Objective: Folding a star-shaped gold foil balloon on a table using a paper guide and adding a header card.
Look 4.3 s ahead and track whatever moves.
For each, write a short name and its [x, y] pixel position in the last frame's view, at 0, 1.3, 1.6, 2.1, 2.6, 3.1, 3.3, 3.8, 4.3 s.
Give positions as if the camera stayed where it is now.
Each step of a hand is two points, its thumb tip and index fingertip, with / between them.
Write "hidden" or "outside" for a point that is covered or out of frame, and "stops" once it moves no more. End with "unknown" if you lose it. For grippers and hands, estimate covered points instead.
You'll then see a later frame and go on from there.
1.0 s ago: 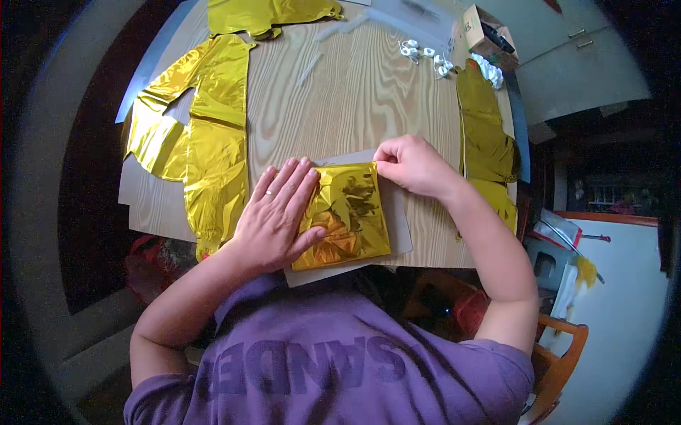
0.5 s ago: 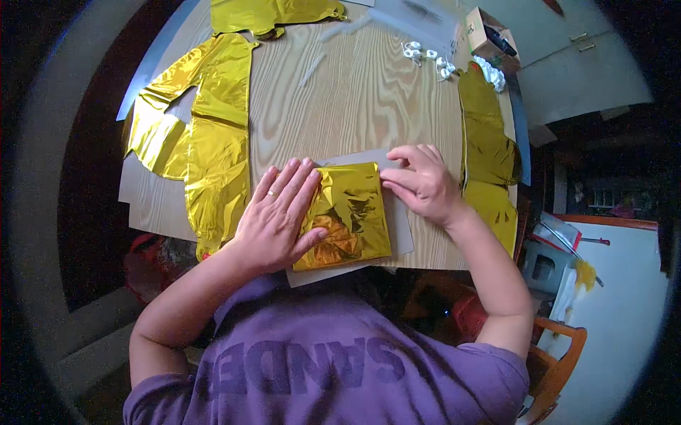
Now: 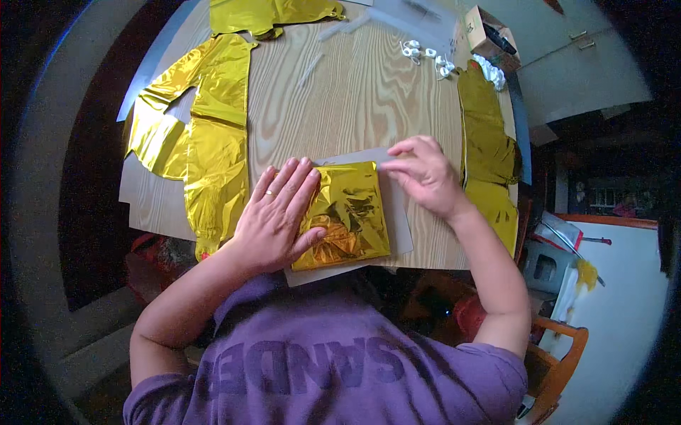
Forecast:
folded gold foil balloon: [338, 215] [341, 212] [341, 212] [341, 211] [345, 212] [353, 220] [354, 222] [352, 224] [344, 219]
right hand: [394, 177]/[388, 167] [373, 161]/[378, 159] [372, 161]/[379, 160] [371, 154]/[377, 161] [378, 151]/[380, 160] [381, 155]/[384, 166] [382, 157]/[386, 167] [381, 163]/[386, 172] [373, 160]/[379, 157]

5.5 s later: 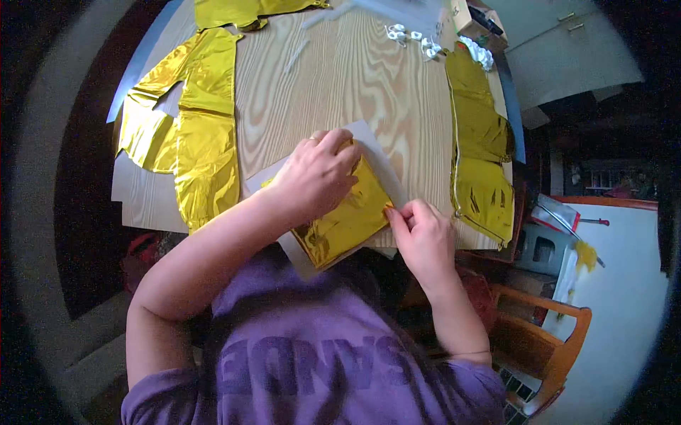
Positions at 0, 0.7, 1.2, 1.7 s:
left hand: [351, 180]/[360, 153] [347, 172]/[353, 141] [345, 168]/[347, 140] [344, 165]/[346, 139]
right hand: [392, 209]/[407, 215] [402, 208]/[403, 217] [393, 207]/[393, 219] [380, 207]/[376, 219]

